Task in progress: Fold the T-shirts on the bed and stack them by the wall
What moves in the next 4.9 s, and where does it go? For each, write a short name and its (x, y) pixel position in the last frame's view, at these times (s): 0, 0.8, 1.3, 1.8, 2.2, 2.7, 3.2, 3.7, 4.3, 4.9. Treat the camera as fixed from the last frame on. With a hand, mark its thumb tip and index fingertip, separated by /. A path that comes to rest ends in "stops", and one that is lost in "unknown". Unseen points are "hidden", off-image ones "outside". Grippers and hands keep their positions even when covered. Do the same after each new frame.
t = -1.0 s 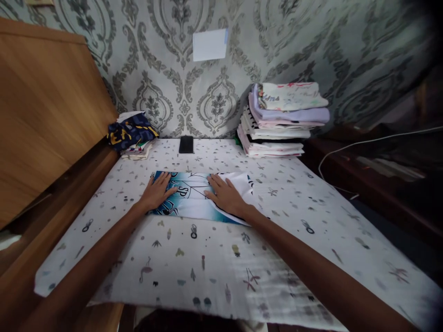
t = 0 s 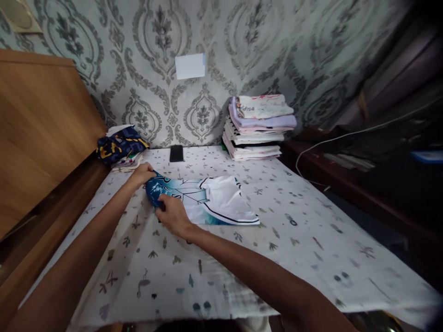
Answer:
white and teal spider-web T-shirt: (198, 200) (212, 198) (210, 199) (212, 199) (211, 201) (212, 201) (211, 201) (211, 201) (213, 200) (230, 204)
left hand: (157, 176)/(155, 173) (205, 172)/(200, 175) (188, 224)/(193, 224) (176, 229)/(187, 217) (171, 237)/(179, 228) (179, 190)/(181, 187) (185, 179)/(182, 182) (188, 175)/(182, 181) (188, 193)/(180, 197) (238, 187)/(233, 177)
right hand: (159, 210)/(156, 208) (205, 216)/(202, 206) (208, 210)/(206, 202) (189, 189)/(186, 188) (189, 191)/(193, 181) (189, 191)/(192, 181) (189, 191)/(193, 181) (189, 191)/(192, 181) (198, 181)/(195, 176) (251, 178)/(226, 177)

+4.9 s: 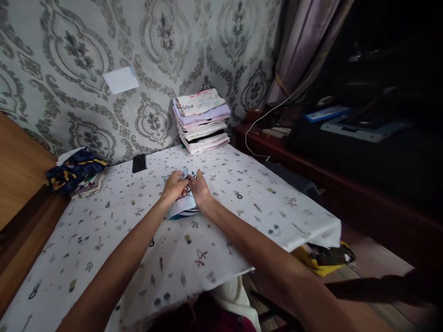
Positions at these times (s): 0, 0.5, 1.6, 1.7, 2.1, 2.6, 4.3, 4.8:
white and teal spider-web T-shirt: (186, 197) (189, 196) (185, 195) (186, 194) (186, 196) (187, 197) (181, 194) (199, 113)
left hand: (186, 181)/(184, 173) (187, 183)/(189, 178) (171, 173)/(169, 177) (172, 171)/(169, 175) (175, 171)/(171, 176) (171, 209)/(169, 212) (165, 191)/(162, 194) (181, 115)/(173, 111)
right hand: (196, 169)/(178, 174) (188, 177)/(187, 170) (170, 194)/(177, 176) (170, 195)/(178, 176) (172, 189)/(177, 177) (173, 183)/(169, 179) (198, 180)/(196, 177) (218, 109)/(222, 106)

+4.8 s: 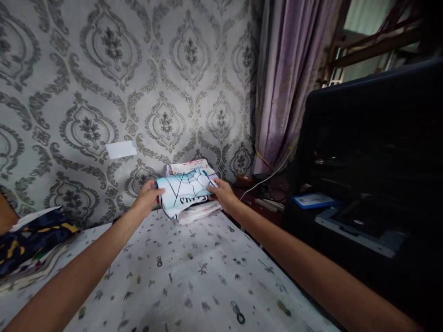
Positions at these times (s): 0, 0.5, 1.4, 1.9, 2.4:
white and teal spider-web T-shirt: (186, 190) (190, 170) (187, 173) stops
left hand: (167, 190)/(160, 184) (174, 173)/(171, 162) outside outside outside
right hand: (204, 188)/(209, 185) (208, 169)/(208, 164) unknown

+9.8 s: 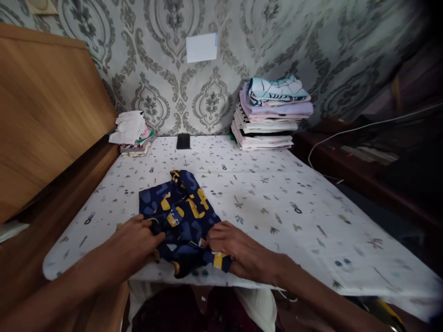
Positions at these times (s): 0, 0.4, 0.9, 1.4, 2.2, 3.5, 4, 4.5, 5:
navy T-shirt with yellow lettering: (181, 221) (188, 233) (187, 204) (224, 67) (218, 198) (215, 196) (207, 201) (205, 202) (208, 190)
left hand: (156, 252)/(160, 244) (120, 224)/(129, 221) (117, 161)/(115, 162) (126, 62)/(125, 59) (149, 180)/(146, 177) (168, 226)/(174, 235) (152, 182)/(153, 181) (160, 160)/(158, 161) (179, 189)/(182, 191)
right hand: (218, 258)/(222, 267) (249, 265)/(255, 265) (261, 218)/(276, 224) (346, 55)/(332, 61) (249, 172)/(248, 169) (277, 197)/(288, 200) (262, 184)/(260, 182) (241, 153)/(240, 154) (238, 173)/(236, 172)

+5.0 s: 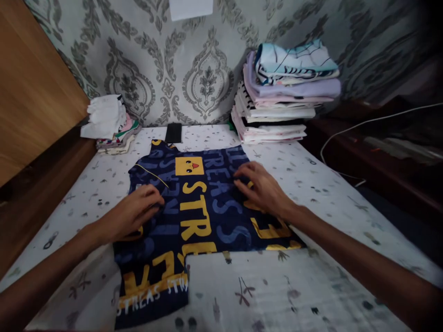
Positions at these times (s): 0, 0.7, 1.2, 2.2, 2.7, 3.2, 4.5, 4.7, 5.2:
navy T-shirt with yellow lettering: (197, 205) (194, 218) (195, 216) (195, 216) (198, 211) (198, 213) (196, 218) (197, 217) (197, 221)
left hand: (156, 206)/(163, 207) (124, 299)/(120, 308) (136, 223)/(142, 210) (150, 233)/(150, 210) (158, 143)/(151, 148) unknown
right hand: (236, 179)/(233, 177) (295, 252)/(283, 252) (225, 220)/(221, 201) (221, 212)/(215, 196) (237, 154)/(228, 146) (252, 163)/(247, 162) (241, 174)/(236, 171) (243, 175)/(240, 171) (254, 185)/(247, 172)

